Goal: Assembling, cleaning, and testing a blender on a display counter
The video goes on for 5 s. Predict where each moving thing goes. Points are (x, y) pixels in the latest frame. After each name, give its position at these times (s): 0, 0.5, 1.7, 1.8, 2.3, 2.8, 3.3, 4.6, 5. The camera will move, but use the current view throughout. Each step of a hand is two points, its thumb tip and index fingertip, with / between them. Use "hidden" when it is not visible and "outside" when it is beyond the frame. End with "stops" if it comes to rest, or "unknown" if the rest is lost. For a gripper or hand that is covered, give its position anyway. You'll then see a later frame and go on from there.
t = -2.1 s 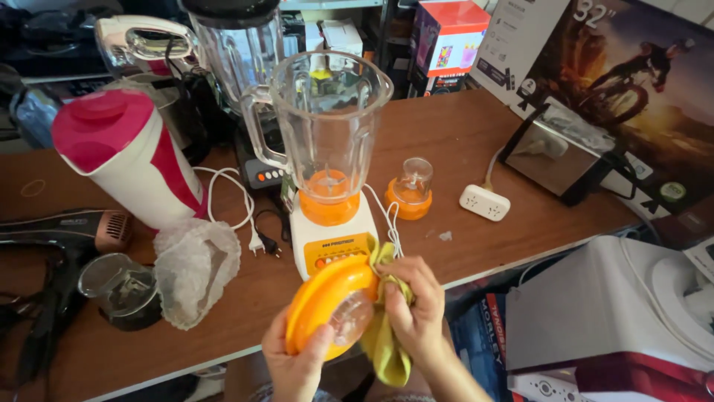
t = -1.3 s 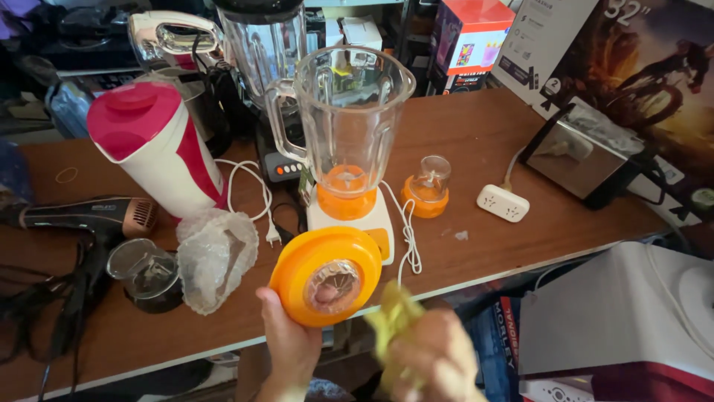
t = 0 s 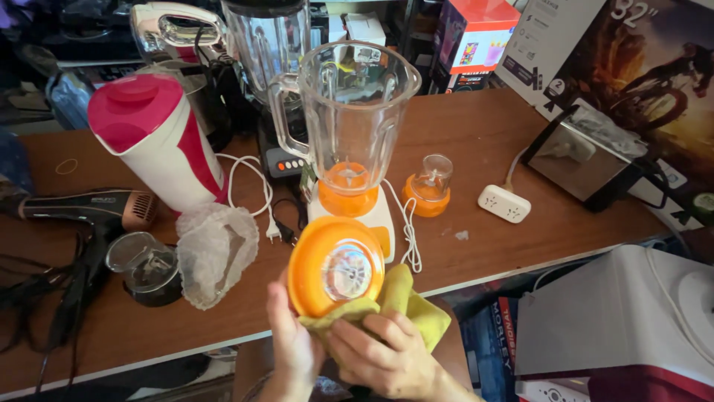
orange blender lid with clear cap: (337, 268) (348, 285) (342, 297) (346, 297) (345, 292) (278, 275) (273, 280) (269, 284) (265, 283)
yellow cleaning cloth: (396, 307) (391, 360) (392, 310) (390, 330) (369, 362) (468, 245) (469, 229) (466, 199) (466, 199)
small clear grinder cup with orange base: (430, 186) (430, 186) (430, 186) (430, 186) (430, 186) (430, 186) (430, 186) (482, 129) (417, 227)
left hand: (271, 285)/(309, 257) (292, 279)/(332, 257) (346, 344)/(338, 259) (346, 347)/(338, 258) (357, 341)/(329, 257) (291, 309)/(245, 250) (297, 305)/(261, 256) (321, 308)/(290, 253) (365, 277)/(366, 140)
right hand: (335, 365)/(327, 336) (406, 313)/(397, 275) (363, 298)/(369, 267) (367, 303)/(370, 270) (366, 325)/(355, 308) (478, 237)/(506, 219) (455, 234)/(453, 216) (480, 148)/(532, 125) (426, 280)/(493, 219)

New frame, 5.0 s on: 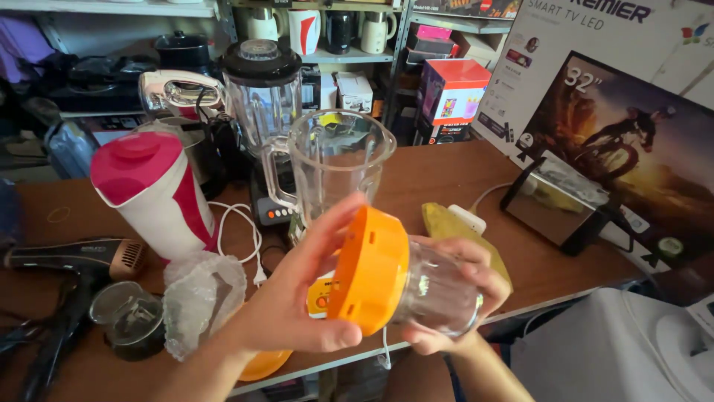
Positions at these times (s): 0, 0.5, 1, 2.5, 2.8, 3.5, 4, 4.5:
small clear grinder cup with orange base: (404, 279) (369, 70) (264, 102) (223, 324) (247, 319) (291, 317) (324, 319) (332, 339)
bubble wrap bag: (202, 298) (202, 298) (202, 298) (268, 268) (275, 257) (292, 257) (285, 261) (302, 286)
left hand: (356, 330)/(357, 201) (382, 112)/(374, 24) (255, 119)/(232, 55) (190, 362)/(190, 309) (220, 358)/(216, 296) (326, 364)/(268, 361) (349, 386)/(325, 370) (275, 299)/(276, 274)
right hand: (414, 330)/(472, 272) (454, 227)/(501, 204) (372, 302)/(377, 279) (263, 383)/(236, 339) (293, 337)/(284, 329) (350, 323)/(347, 328) (339, 341)/(354, 304) (360, 351)/(362, 310)

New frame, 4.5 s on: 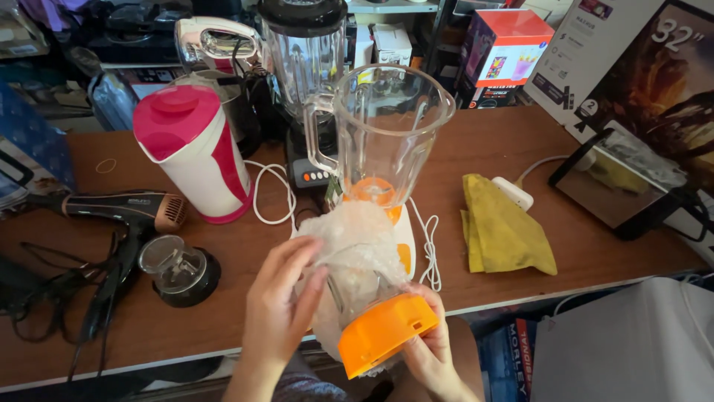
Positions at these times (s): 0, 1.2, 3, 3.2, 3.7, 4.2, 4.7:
small clear grinder cup with orange base: (376, 315) (377, 344) (368, 306) (382, 320) (382, 343) (383, 393) outside
bubble wrap bag: (351, 262) (349, 318) (356, 310) (381, 309) (382, 327) (366, 369) outside
left hand: (323, 274)/(325, 249) (342, 310)/(346, 297) (331, 398)/(367, 361) (321, 313)/(358, 287) (343, 346)/(328, 277) (399, 385)/(387, 346) (403, 351)/(399, 346)
right hand: (407, 332)/(408, 289) (407, 333)/(400, 307) (378, 333)/(383, 324) (437, 309)/(448, 276) (431, 302)/(435, 322) (381, 359)/(391, 343) outside/(368, 375)

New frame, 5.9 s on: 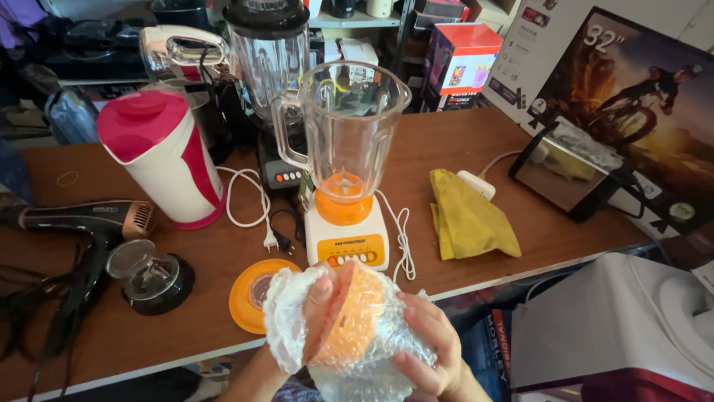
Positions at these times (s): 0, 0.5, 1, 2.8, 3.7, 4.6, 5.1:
small clear grinder cup with orange base: (363, 326) (364, 329) (379, 316) (361, 23) (351, 105) (349, 127) (339, 144)
bubble wrap bag: (346, 329) (339, 335) (373, 321) (368, 37) (352, 115) (349, 137) (340, 154)
left hand: (323, 280)/(350, 290) (308, 333)/(310, 335) (342, 289)/(336, 289) (350, 39)/outside (338, 114)/(321, 87) (352, 114)/(336, 112) (345, 112)/(343, 112)
right hand: (393, 366)/(405, 341) (418, 375)/(409, 322) (432, 304)/(400, 279) (437, 242)/(457, 218) (422, 227)/(432, 211) (419, 158)/(426, 121) (351, 149)/(360, 121)

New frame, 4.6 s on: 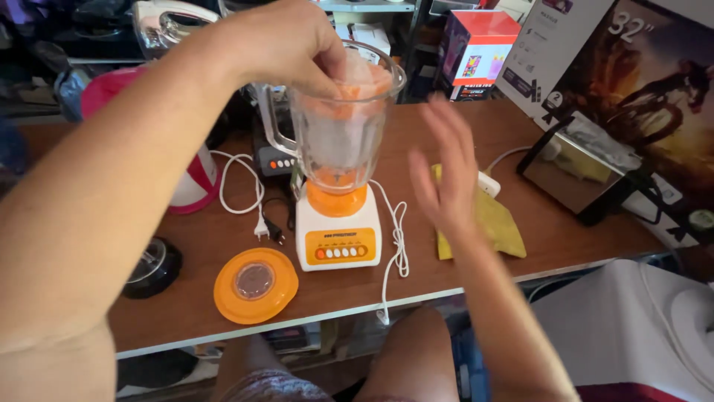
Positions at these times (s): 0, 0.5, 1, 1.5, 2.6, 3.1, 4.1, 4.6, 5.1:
orange blender lid with clear cap: (255, 285) (255, 285) (255, 285) (255, 285) (255, 285) (261, 281) (350, 49) (358, 56) (355, 61)
small clear grinder cup with orange base: (344, 112) (333, 131) (333, 131) (336, 122) (320, 118) (341, 128) stops
bubble wrap bag: (343, 123) (333, 141) (333, 141) (335, 132) (320, 127) (340, 138) stops
left hand: (347, 98)/(330, 95) (340, 95)/(339, 96) (330, 85)/(332, 101) (322, 84)/(299, 101) (255, 135)/(255, 109) (272, 315)/(258, 254) (370, 69)/(355, 13) (387, 72)/(364, 15) (367, 82)/(369, 19)
right hand: (417, 149)/(426, 109) (345, 136)/(356, 106) (347, 110)/(354, 108) (338, 90)/(356, 104) (320, 113)/(337, 104) (363, 108)/(381, 44) (441, 95)/(438, 67) (474, 112)/(468, 89) (464, 118)/(461, 91)

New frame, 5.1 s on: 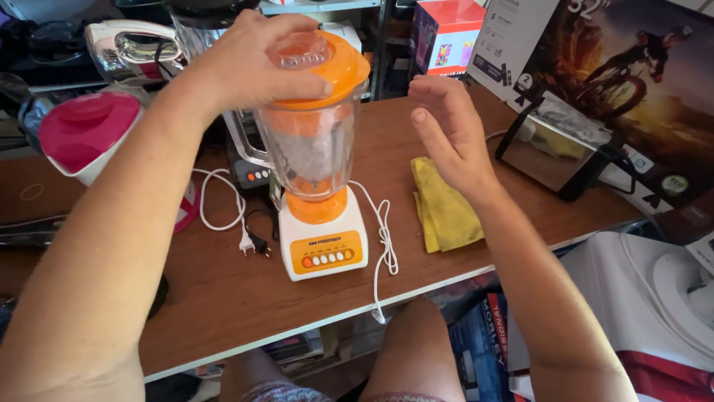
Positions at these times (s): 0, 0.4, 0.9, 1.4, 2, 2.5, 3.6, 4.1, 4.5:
orange blender lid with clear cap: (309, 67) (307, 68) (302, 67) (299, 67) (299, 79) (285, 70) stops
left hand: (321, 87)/(317, 24) (315, 55)/(292, 11) (307, 96)/(308, 30) (307, 99)/(310, 32) (310, 111)/(306, 42) (276, 254)/(268, 225) unknown
right hand: (419, 113)/(414, 87) (381, 102)/(385, 52) (362, 95)/(355, 66) (357, 99)/(353, 81) (350, 112)/(353, 91) (409, 213)/(437, 167) (298, 323)/(297, 303) (435, 205)/(450, 175) (419, 189)/(426, 157)

